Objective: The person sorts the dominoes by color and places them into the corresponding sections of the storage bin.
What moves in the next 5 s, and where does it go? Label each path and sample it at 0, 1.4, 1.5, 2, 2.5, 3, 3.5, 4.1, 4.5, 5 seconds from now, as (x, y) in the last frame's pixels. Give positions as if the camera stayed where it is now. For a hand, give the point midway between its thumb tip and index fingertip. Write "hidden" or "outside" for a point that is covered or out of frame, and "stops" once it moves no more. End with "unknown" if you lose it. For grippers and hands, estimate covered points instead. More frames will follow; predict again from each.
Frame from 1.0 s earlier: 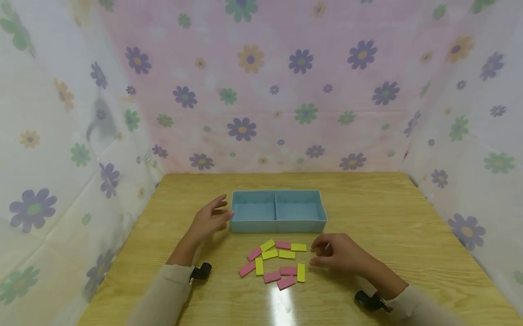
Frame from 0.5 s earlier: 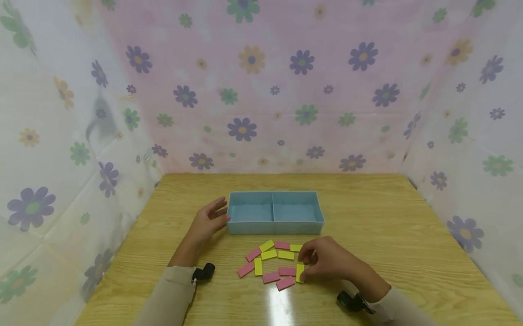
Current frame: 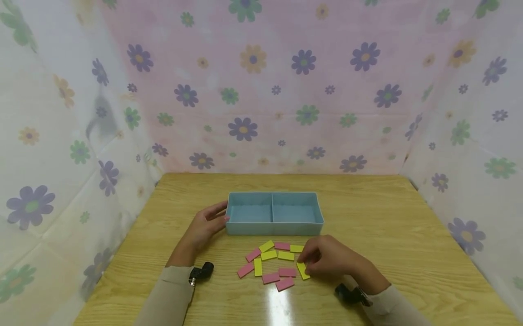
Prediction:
yellow domino: (303, 271) (302, 265) (301, 265) (301, 266) (299, 255) (290, 234) (282, 218) (269, 208) (262, 203) (253, 203)
right hand: (308, 269) (305, 266) (305, 265) (303, 266) (302, 253) (295, 232) (287, 216) (274, 206) (267, 202) (258, 202)

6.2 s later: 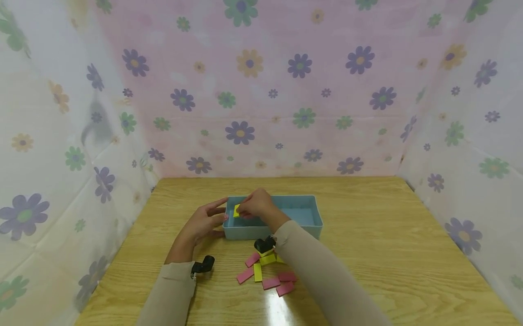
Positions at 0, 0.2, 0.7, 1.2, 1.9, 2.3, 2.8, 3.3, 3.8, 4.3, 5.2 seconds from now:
right hand: (241, 211) (241, 211) (239, 213) (238, 212) (241, 203) (237, 203) (241, 202) (251, 200) (265, 203) (285, 214) (301, 243)

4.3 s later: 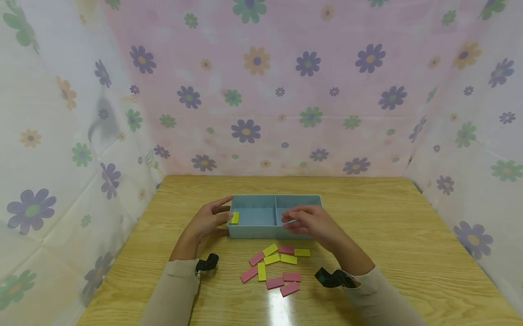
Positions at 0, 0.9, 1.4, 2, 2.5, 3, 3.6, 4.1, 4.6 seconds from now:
yellow domino: (302, 253) (302, 253) (301, 252) (301, 255) (303, 254) (303, 254) (304, 252) (299, 243) (294, 229)
right hand: (291, 214) (306, 243) (304, 252) (305, 255) (305, 256) (306, 255) (308, 251) (304, 241) (298, 227)

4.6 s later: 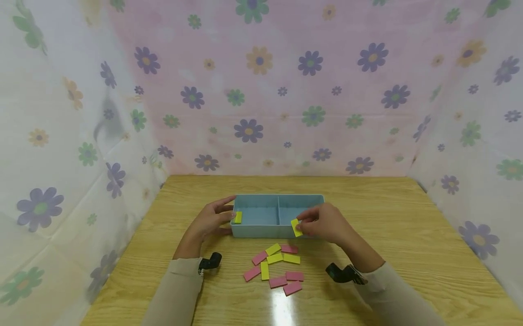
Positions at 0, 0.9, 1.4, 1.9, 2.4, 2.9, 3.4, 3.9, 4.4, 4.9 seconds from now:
yellow domino: (297, 228) (276, 211) (266, 205) (258, 203) (253, 205) (251, 208) (250, 210) (248, 212) (248, 217) (248, 217)
right hand: (301, 226) (281, 208) (271, 202) (263, 201) (257, 203) (255, 207) (254, 211) (254, 214) (252, 214) (255, 209)

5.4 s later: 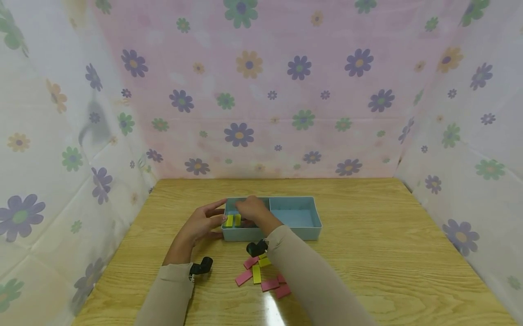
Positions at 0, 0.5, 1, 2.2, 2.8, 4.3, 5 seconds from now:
yellow domino: (282, 260) (282, 260) (282, 260) (282, 260) (282, 260) (288, 258) (293, 258)
right hand: (244, 205) (243, 205) (239, 203) (276, 220) (282, 240) (292, 260) (297, 259)

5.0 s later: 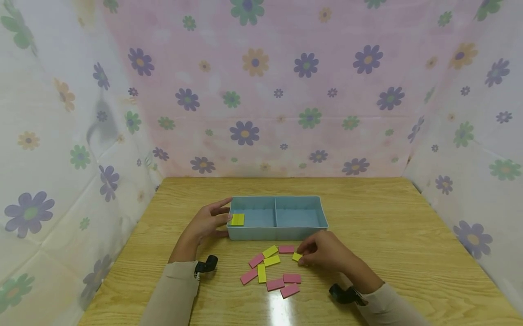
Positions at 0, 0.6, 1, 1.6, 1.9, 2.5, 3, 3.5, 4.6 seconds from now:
yellow domino: (298, 258) (301, 259) (302, 259) (298, 252) (296, 245) (290, 231) (283, 218) (272, 210) (259, 207)
right hand: (302, 259) (303, 260) (303, 258) (302, 250) (301, 243) (295, 230) (287, 216) (278, 208) (263, 204)

